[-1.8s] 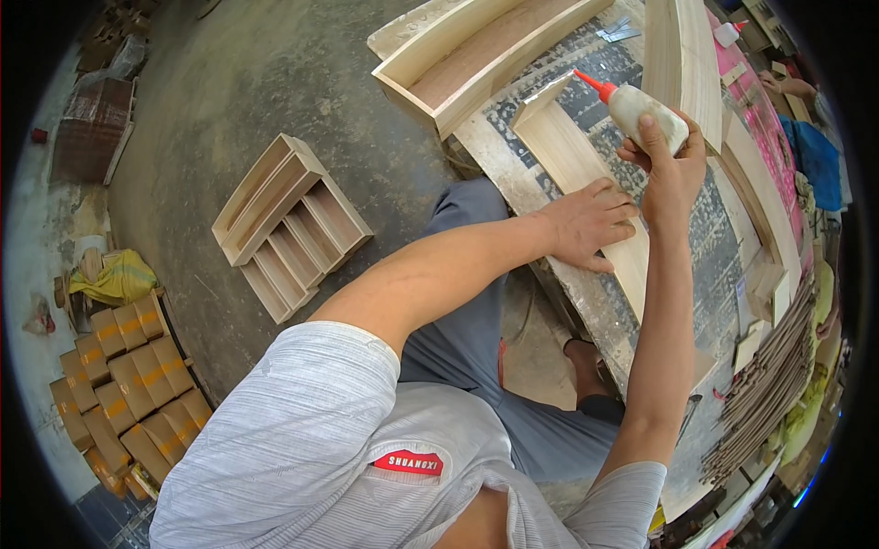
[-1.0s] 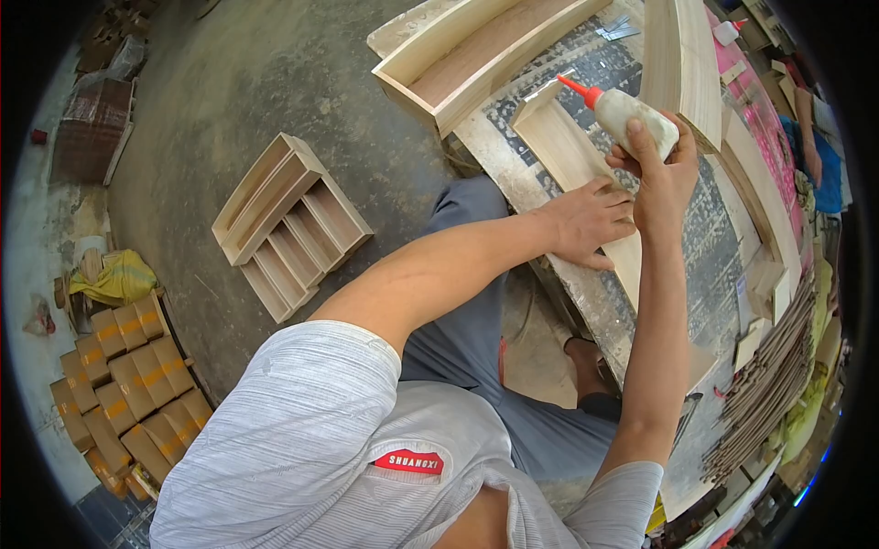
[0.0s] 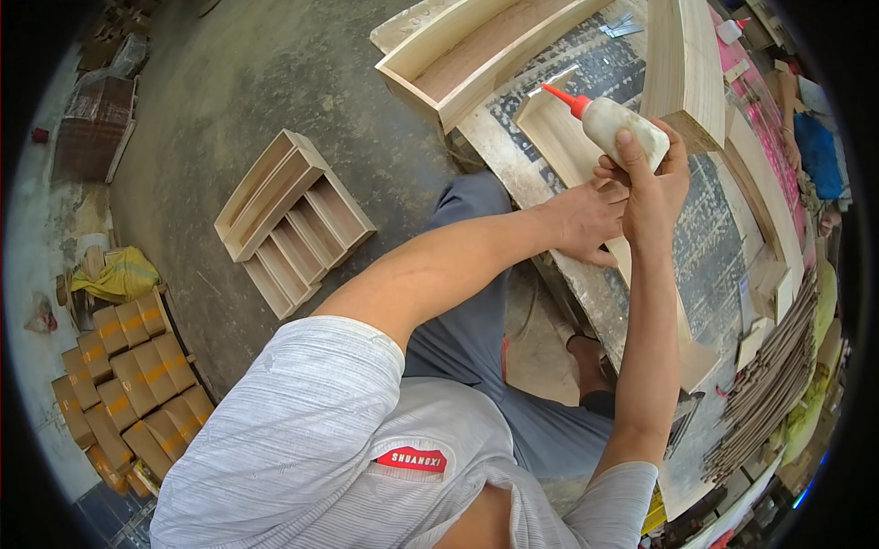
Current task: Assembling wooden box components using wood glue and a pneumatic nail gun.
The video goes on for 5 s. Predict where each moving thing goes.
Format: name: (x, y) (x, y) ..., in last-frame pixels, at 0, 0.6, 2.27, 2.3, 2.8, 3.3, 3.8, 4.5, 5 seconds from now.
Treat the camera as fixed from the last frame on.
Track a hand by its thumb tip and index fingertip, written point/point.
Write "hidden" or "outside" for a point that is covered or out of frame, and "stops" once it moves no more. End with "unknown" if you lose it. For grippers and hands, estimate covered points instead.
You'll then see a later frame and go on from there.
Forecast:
white glue bottle with red nozzle: (619, 130) (617, 136) (639, 367) (637, 368) (702, 478) (736, 381) (731, 361) (732, 372) (732, 372)
long thin wooden plank: (700, 62) (700, 62) (700, 62) (700, 62) (700, 62) (700, 62) (700, 62) (700, 62) (702, 34)
left hand: (611, 263)/(641, 218) (612, 262)/(634, 213) (624, 377)/(646, 346) (625, 376)/(645, 343) (626, 320)/(649, 285) (620, 289)/(642, 262) (625, 287)/(647, 262) (675, 75)/(719, 95) (686, 91)/(713, 115)
right hand: (622, 127)/(641, 122) (621, 136)/(638, 128) (614, 381)/(641, 352) (605, 379)/(641, 353) (686, 432)/(702, 433) (719, 357)/(733, 358) (715, 350)/(731, 350) (615, 429)/(610, 435) (620, 431)/(614, 436)

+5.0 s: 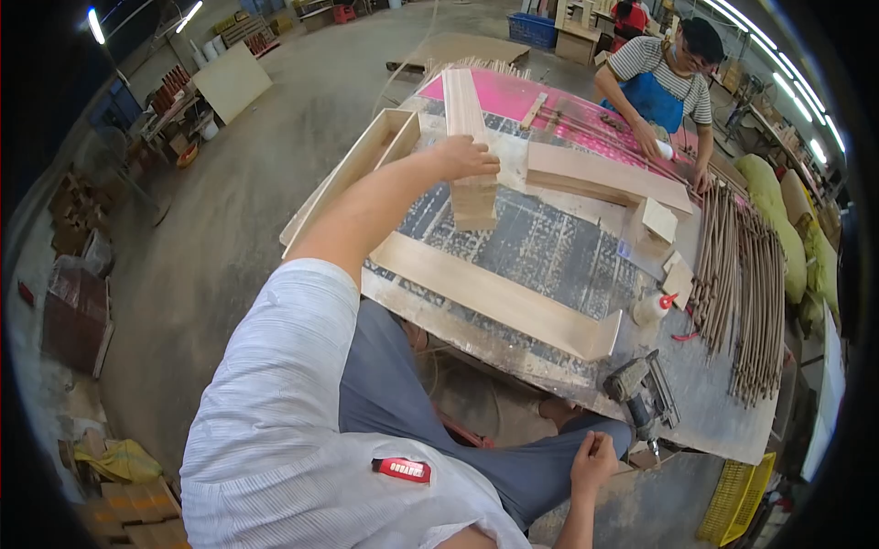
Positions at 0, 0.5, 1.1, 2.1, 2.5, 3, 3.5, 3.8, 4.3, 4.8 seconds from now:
long thin wooden plank: (466, 121) (462, 119) (425, 223) (396, 394) (420, 402) (370, 410) (369, 414) (289, 416) (382, 420) (385, 403)
left hand: (470, 171)/(498, 169) (464, 173)/(504, 163) (513, 332)/(535, 306) (372, 424)/(384, 370) (296, 410)/(297, 363) (398, 443)/(410, 384) (451, 444)/(464, 387) (463, 441)/(472, 387) (455, 439)/(467, 386) (457, 424)/(471, 367)
right hand: (594, 433)/(593, 441) (595, 434)/(594, 441) (543, 362)/(540, 339) (533, 408)/(520, 395) (563, 408)/(550, 395) (492, 406)/(479, 393) (482, 404)/(471, 404) (488, 410)/(488, 426) (579, 385)/(591, 374) (576, 371)/(587, 360)

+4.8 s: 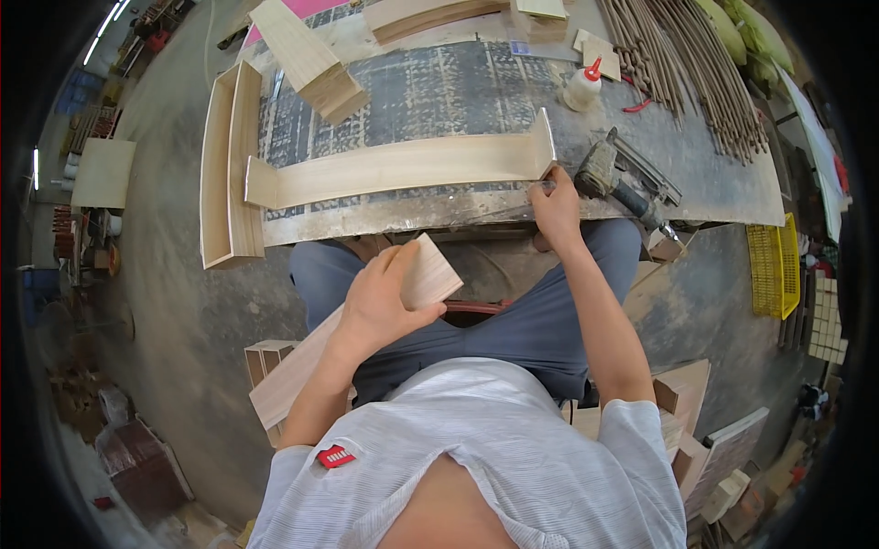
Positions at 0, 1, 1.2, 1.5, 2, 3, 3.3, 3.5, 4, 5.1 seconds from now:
long thin wooden plank: (354, 334) (428, 151) (428, 148) (434, 148) (436, 146) (441, 143) (444, 143) (445, 143) (448, 143) (453, 144)
left hand: (437, 310)/(412, 243) (510, 176)/(523, 111) stops

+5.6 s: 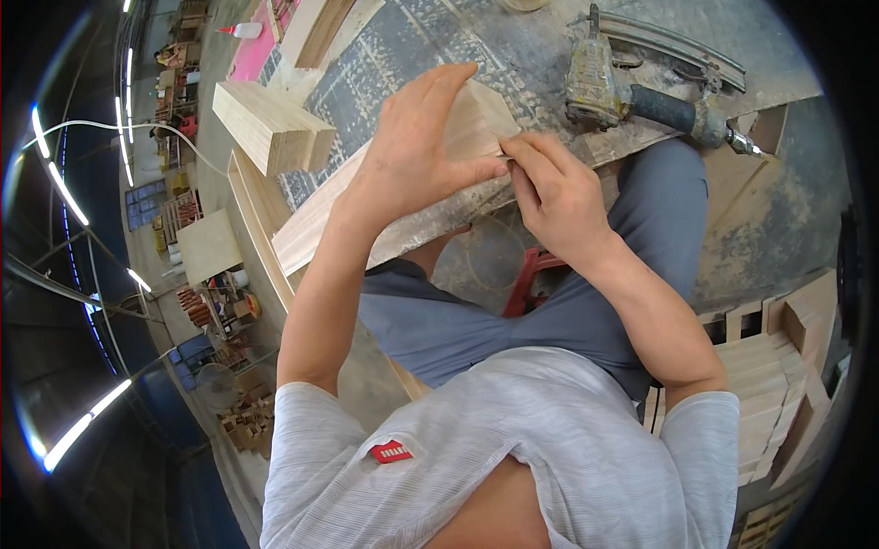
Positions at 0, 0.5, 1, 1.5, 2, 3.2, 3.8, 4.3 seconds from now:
long thin wooden plank: (376, 173) (380, 164) (378, 166) (377, 166) (381, 166) (346, 198) (372, 172) (374, 170)
left hand: (498, 170)/(473, 67) (486, 158)/(464, 63) (483, 159)/(464, 64) (491, 170)/(459, 66) (486, 161)/(461, 64) (505, 151)/(473, 69) (493, 157)/(471, 66) (490, 164)/(467, 69)
right hand: (514, 167)/(506, 142) (515, 175)/(506, 147) (518, 182)/(503, 145) (520, 180)/(504, 144) (514, 166)/(509, 142) (527, 131)/(520, 117) (474, 78)/(464, 80) (468, 85)/(461, 88)

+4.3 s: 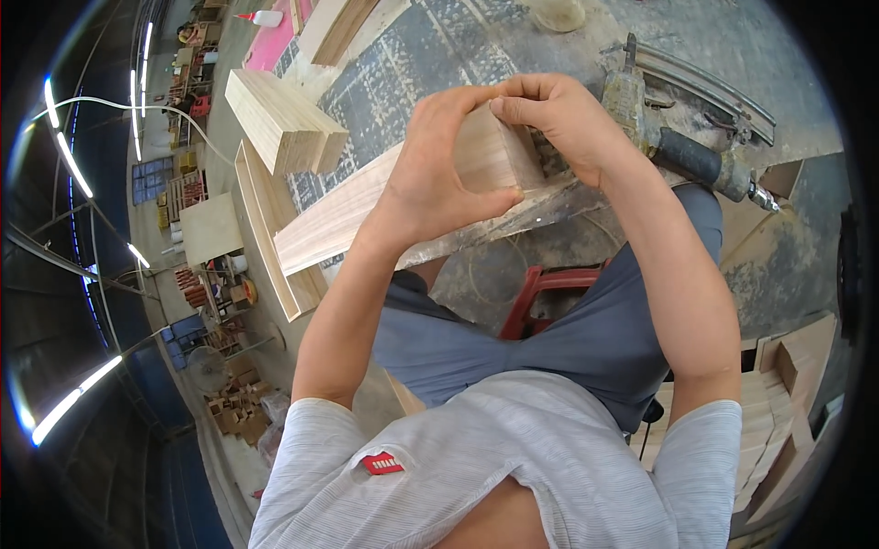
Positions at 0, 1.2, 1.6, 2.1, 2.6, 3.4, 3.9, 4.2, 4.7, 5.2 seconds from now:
long thin wooden plank: (385, 189) (389, 190) (384, 198) (373, 210) (366, 203) stops
pneumatic nail gun: (676, 130) (676, 130) (676, 130) (671, 112) (671, 69) (537, 58) (531, 61) (539, 57) (562, 90) (550, 102)
left hand: (505, 194)/(492, 92) (500, 187)/(487, 94) (506, 185)/(483, 92) (519, 179)/(485, 80) (532, 170)/(487, 75) (536, 172)/(491, 100) (535, 171)/(491, 102) (533, 169)/(490, 103) (534, 168)/(487, 113) (535, 170)/(486, 114)
right hand: (490, 107)/(483, 108) (527, 198)/(519, 173) (551, 184)/(540, 159) (674, 155)/(661, 98) (685, 101)/(687, 82) (537, 102)/(546, 88) (535, 104)/(543, 93) (544, 97)/(555, 88) (573, 138)/(572, 115) (562, 158)/(560, 134)

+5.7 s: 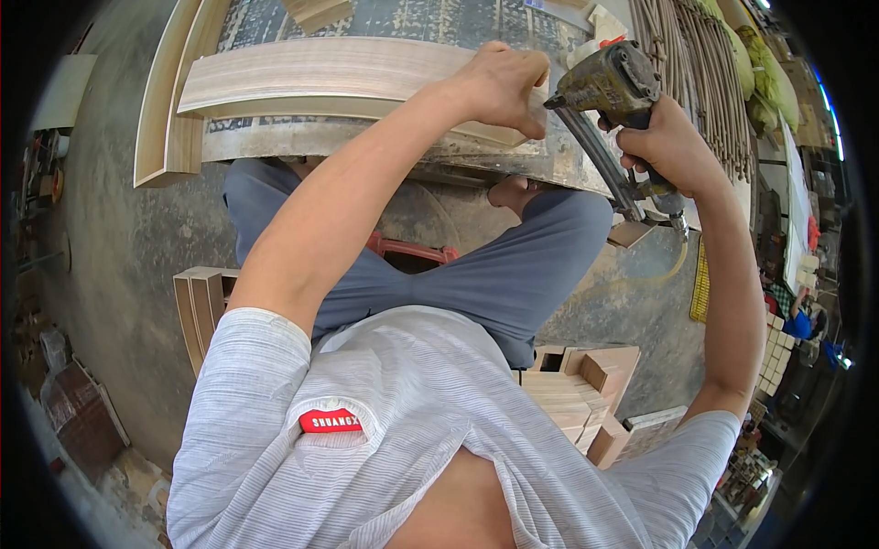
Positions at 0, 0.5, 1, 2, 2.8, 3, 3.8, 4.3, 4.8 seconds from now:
pneumatic nail gun: (619, 113) (618, 106) (631, 135) (619, 135) (618, 131) (618, 132) (645, 147) (604, 143) (617, 165)
left hand: (535, 132)/(532, 84) (535, 133)/(533, 84) (532, 131)/(532, 83) (531, 126)/(535, 84) (531, 126)/(531, 85) (530, 126)/(529, 85) (529, 129)/(540, 80) (503, 126)/(535, 67) (302, 147)/(282, 125)
right hand: (619, 134)/(609, 122) (620, 128)/(614, 120) (633, 161)/(621, 141) (620, 163)/(607, 144) (623, 153)/(611, 139) (620, 157)/(608, 145) (644, 160)/(638, 155) (616, 160)/(620, 128) (546, 163)/(558, 136)

